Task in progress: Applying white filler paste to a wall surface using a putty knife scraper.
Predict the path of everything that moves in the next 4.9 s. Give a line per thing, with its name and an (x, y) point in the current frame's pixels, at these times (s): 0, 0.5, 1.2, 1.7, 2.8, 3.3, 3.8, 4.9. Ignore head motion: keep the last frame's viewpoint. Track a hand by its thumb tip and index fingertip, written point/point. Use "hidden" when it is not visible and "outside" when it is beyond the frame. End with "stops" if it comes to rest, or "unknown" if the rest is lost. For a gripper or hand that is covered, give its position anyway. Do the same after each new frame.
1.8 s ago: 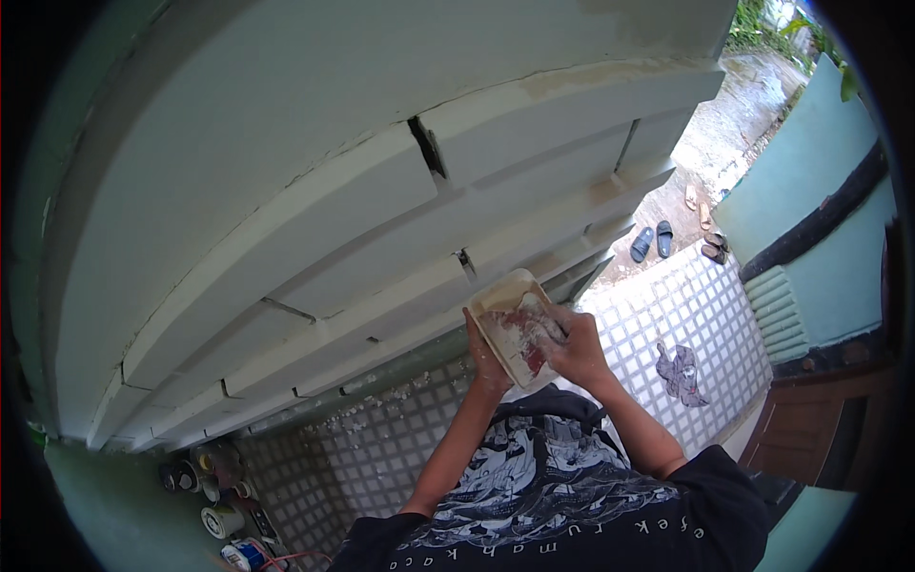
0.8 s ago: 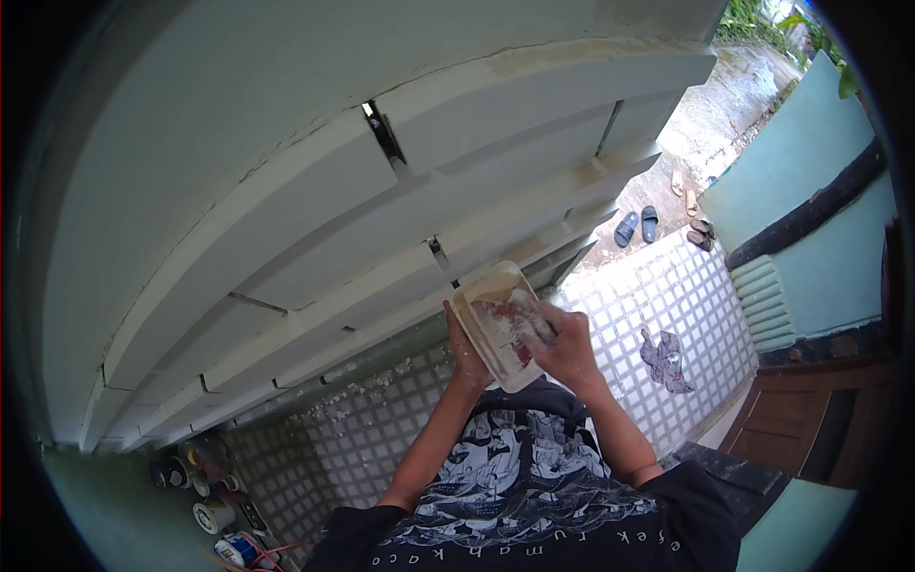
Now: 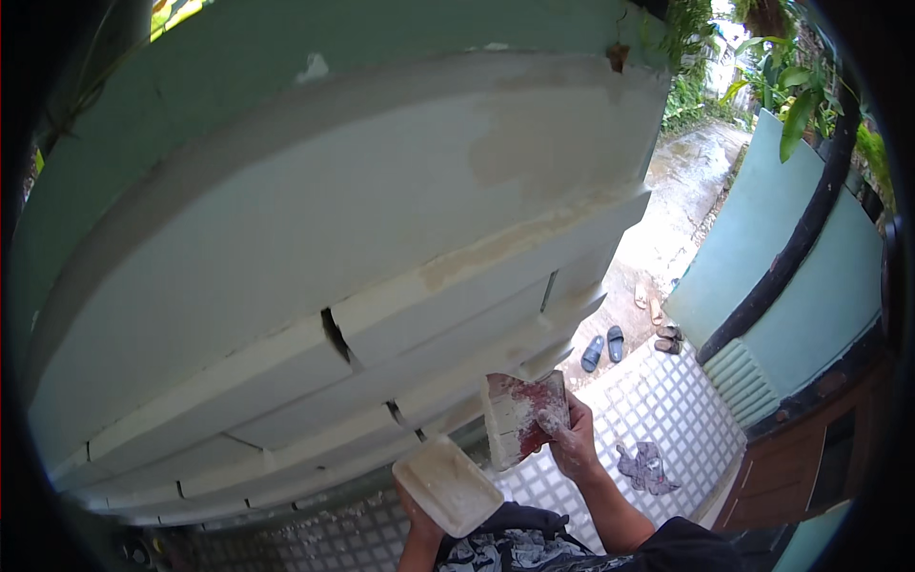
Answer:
rectangular plastic filler tub: (448, 486) hidden hidden (396, 499) (400, 497) stops
red putty scraper: (525, 415) (581, 167) (500, 175) (495, 128) (595, 133) (505, 151) (412, 237) (465, 222)
right hand: (543, 414)/(536, 392) (576, 195)/(595, 161) (488, 214)/(495, 172) (478, 187)/(482, 149) (571, 172)/(605, 130) (516, 195)/(537, 146) (439, 272)/(449, 228) (487, 260)/(499, 215)

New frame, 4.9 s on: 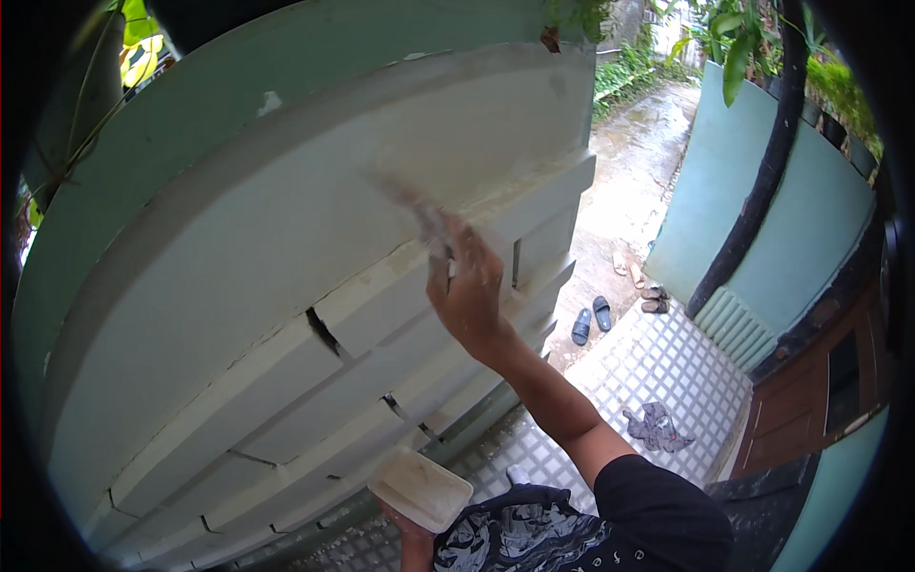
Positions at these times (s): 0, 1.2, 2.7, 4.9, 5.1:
rectangular plastic filler tub: (420, 489) hidden (427, 492) (433, 452) (434, 452)
red putty scraper: (422, 214) (524, 142) (550, 143) (425, 453) (428, 453)
right hand: (447, 245)/(450, 203) (549, 174)/(550, 141) (537, 184)/(544, 145) (442, 468)/(417, 440) (440, 463)/(418, 434)

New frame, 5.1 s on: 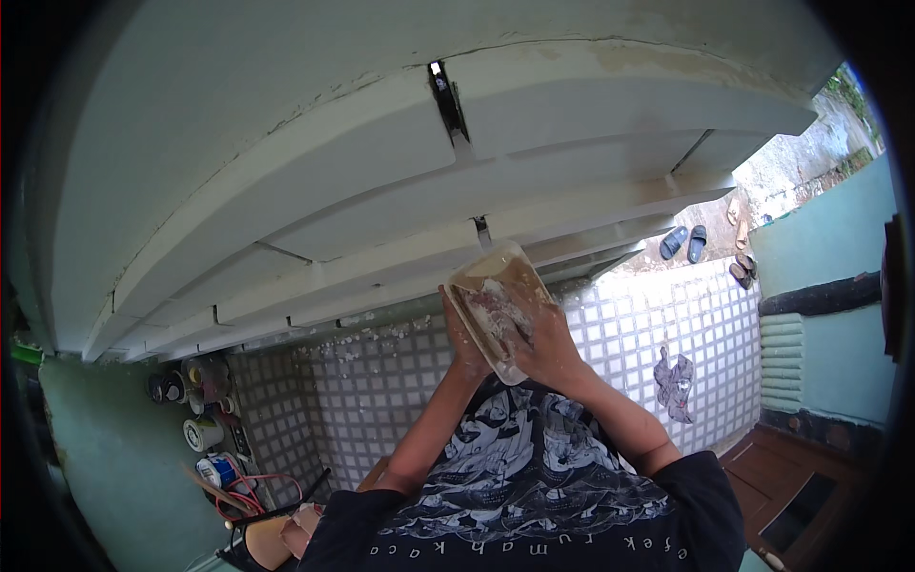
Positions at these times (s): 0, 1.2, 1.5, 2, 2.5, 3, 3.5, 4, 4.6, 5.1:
rectangular plastic filler tub: (502, 306) (470, 326) (458, 327) (447, 332) (460, 328) (453, 328) (455, 332) (450, 332) (460, 333) (460, 332)
red putty scraper: (500, 310) (783, 28) outside outside outside (778, 11) hidden outside outside (552, 8)
left hand: (440, 294)/(481, 271) (417, 317)/(441, 288) (397, 317)/(432, 287) (376, 333)/(396, 328) (402, 315)/(439, 289) (394, 315)/(430, 290) (396, 318)/(430, 291) (385, 330)/(403, 323) (403, 319)/(437, 292) (405, 319)/(440, 294)

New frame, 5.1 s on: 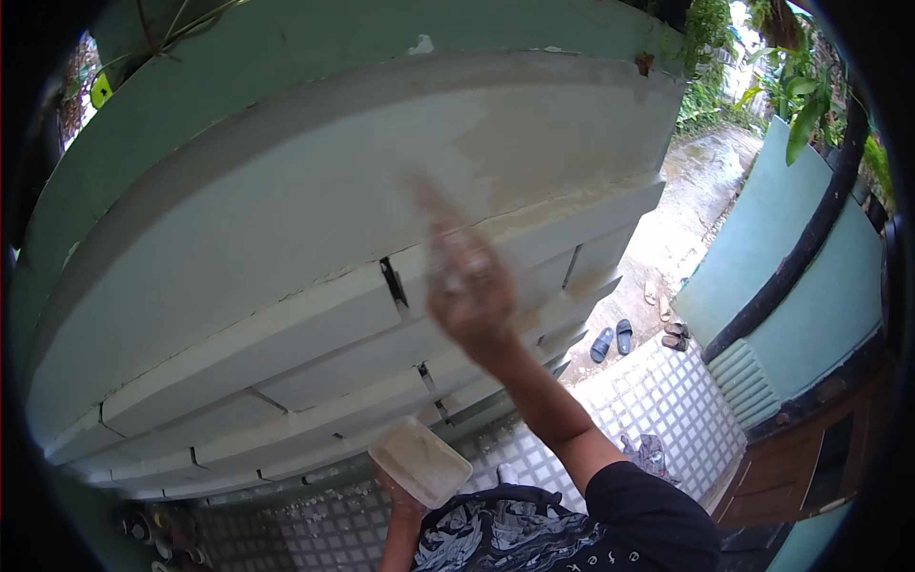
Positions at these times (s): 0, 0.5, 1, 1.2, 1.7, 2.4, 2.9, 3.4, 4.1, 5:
rectangular plastic filler tub: (420, 462) (416, 465) (415, 465) (410, 467) (410, 464) (402, 468) (403, 468) (403, 469) (407, 465) (411, 463)
red putty scraper: (440, 222) (433, 173) (369, 159) (503, 150) (367, 187) (556, 174) (503, 186) (414, 198) (551, 170) (342, 237)
left hand: (371, 457)/(397, 435) (359, 491)/(376, 467) (368, 465)/(391, 439) (362, 466)/(386, 440) (360, 463)/(386, 437) (356, 471)/(375, 445) (354, 466)/(375, 443) (355, 467)/(377, 443) (359, 463)/(383, 438) (361, 460)/(384, 438)
right hand: (441, 257)/(429, 231) (435, 213)/(439, 171) (371, 207)/(348, 177) (494, 174)/(506, 134) (368, 220)/(362, 179) (549, 207)/(576, 179) (496, 213)/(518, 182) (426, 225)/(421, 181) (540, 204)/(561, 171) (367, 278)/(342, 233)

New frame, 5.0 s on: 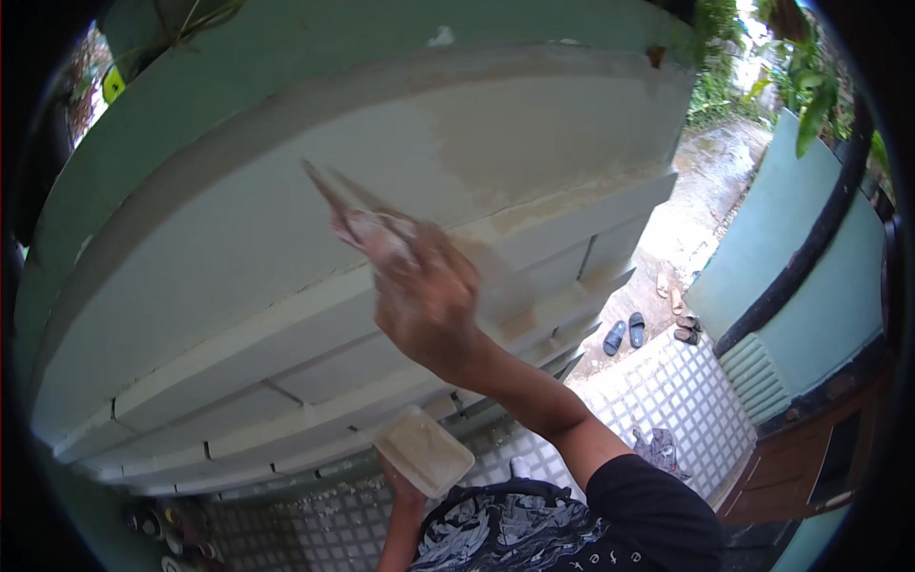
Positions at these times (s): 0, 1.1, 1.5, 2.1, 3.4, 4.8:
rectangular plastic filler tub: (425, 452) (458, 424) (471, 426) (464, 428) (388, 466) (401, 450)
red putty scraper: (360, 222) (461, 418) (467, 433) (471, 413) (561, 226) (620, 151)
left hand: (375, 449)/(398, 426) (406, 421)/(441, 397) (415, 430)/(444, 407) (410, 435)/(441, 401) (342, 459)/(368, 438) (356, 433)/(382, 417)
right hand: (385, 263)/(361, 217) (468, 437)/(460, 403) (472, 449)/(456, 427) (479, 412)/(466, 394) (587, 223)/(619, 211) (650, 162)/(647, 155)

